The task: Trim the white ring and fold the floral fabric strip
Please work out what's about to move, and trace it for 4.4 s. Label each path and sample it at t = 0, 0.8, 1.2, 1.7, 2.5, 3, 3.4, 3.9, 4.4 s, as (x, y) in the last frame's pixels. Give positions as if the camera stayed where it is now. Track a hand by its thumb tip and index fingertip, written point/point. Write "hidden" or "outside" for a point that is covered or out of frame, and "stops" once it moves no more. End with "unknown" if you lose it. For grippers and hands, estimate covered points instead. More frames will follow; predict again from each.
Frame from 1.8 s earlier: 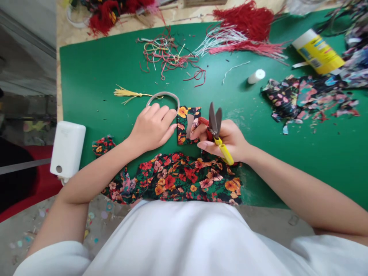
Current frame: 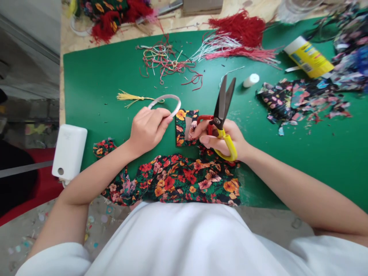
scissors with red and yellow handles: (219, 123) (237, 108) (228, 111) (229, 110) (229, 112) (229, 111) (225, 115) (223, 116) (230, 108)
white tape ring: (164, 108) (187, 130) (192, 130) (191, 130) (192, 135) stops
left hand: (170, 117)/(168, 118) (178, 138)/(180, 127) (180, 138)/(180, 134) (177, 134)/(181, 128) (180, 138)/(177, 138) (180, 140)/(181, 136) (180, 141)/(180, 139) (180, 142)/(177, 141) (180, 133)/(174, 134)
right hand: (198, 138)/(198, 140) (202, 124)/(206, 122) (199, 129)/(205, 126) (199, 127)/(206, 126) (199, 126)/(208, 128) (199, 126)/(209, 128) (198, 128)/(207, 130) (196, 131)/(207, 131) (198, 125)/(209, 127)

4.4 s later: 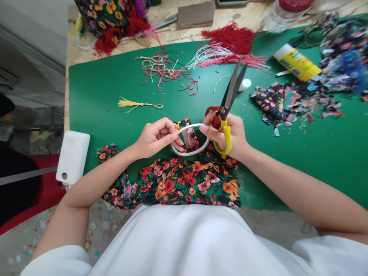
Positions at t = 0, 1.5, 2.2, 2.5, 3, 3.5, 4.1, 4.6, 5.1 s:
scissors with red and yellow handles: (223, 112) (234, 99) (234, 99) (233, 100) (230, 102) (230, 102) (224, 110) (197, 139) (213, 129)
white tape ring: (190, 140) (193, 132) (193, 130) (192, 129) (190, 130) (190, 129) (189, 131) (182, 144) (186, 137)
left hand: (177, 136)/(172, 137) (175, 137)/(174, 120) (178, 142)/(181, 122) (176, 141)/(178, 119) (176, 138)/(177, 120) (176, 139)/(178, 120) (176, 138)/(180, 121) (179, 142)/(189, 137) (172, 131)/(181, 123)
right hand: (194, 128)/(205, 130) (203, 116)/(209, 123) (205, 117)/(210, 123) (204, 116)/(209, 123) (201, 119)/(207, 123) (201, 119)/(207, 123) (198, 124)/(205, 127) (190, 142)/(196, 142) (192, 134)/(201, 136)

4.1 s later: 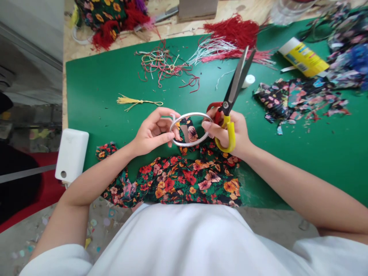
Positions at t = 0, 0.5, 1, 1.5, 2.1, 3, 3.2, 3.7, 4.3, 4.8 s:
scissors with red and yellow handles: (227, 107) (198, 137) (214, 127) (232, 103) (210, 123) (200, 130) (200, 130) (198, 131) (209, 106) (215, 100)
white tape ring: (190, 129) (183, 143) (187, 135) (192, 131) (167, 117) (169, 120) (171, 120) (169, 121) (141, 122) (143, 116)
left hand: (176, 137)/(180, 119) (180, 141)/(190, 136) (172, 129)/(182, 121) (173, 146)/(174, 115) (168, 133)/(162, 102) (173, 138)/(175, 108) (172, 137)/(178, 118) (171, 131)/(176, 129) (159, 122)/(158, 122) (186, 153)/(184, 123)
right hand: (199, 122)/(206, 125) (191, 141)/(197, 140) (193, 133)/(202, 134) (204, 118)/(205, 120) (193, 141)/(201, 119) (200, 135)/(216, 132) (202, 134)/(212, 130) (203, 133)/(213, 131) (217, 112)/(218, 103) (222, 109)/(219, 99)

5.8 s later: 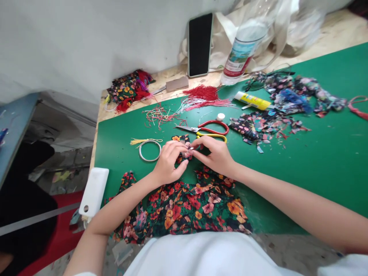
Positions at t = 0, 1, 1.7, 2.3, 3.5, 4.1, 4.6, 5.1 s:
small folded floral fabric piece: (183, 147) (180, 147) (181, 147) (181, 148) (162, 128) (163, 131) stops
left hand: (187, 160)/(189, 153) (180, 158)/(182, 143) (184, 158)/(182, 137) (183, 159)/(181, 139) (167, 135)/(167, 138) (172, 139)/(172, 139) (167, 136)/(168, 141) (170, 138)/(168, 139)
right hand: (190, 150)/(191, 148) (186, 154)/(186, 157) (185, 153)/(186, 156) (186, 150)/(185, 154) (167, 137)/(174, 139) (169, 139)/(179, 145) (168, 146)/(180, 150) (169, 145)/(178, 147)

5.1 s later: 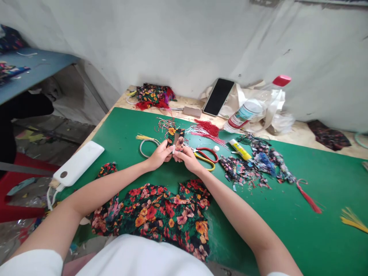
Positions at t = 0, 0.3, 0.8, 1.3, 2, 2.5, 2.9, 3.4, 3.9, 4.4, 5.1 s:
right hand: (172, 150)/(176, 157) (178, 143)/(177, 151) (173, 146)/(177, 157) (172, 147)/(176, 158) (172, 146)/(174, 157) (173, 146)/(174, 156) (173, 145)/(173, 154) (175, 145)/(177, 155) (173, 147)/(176, 158) stops

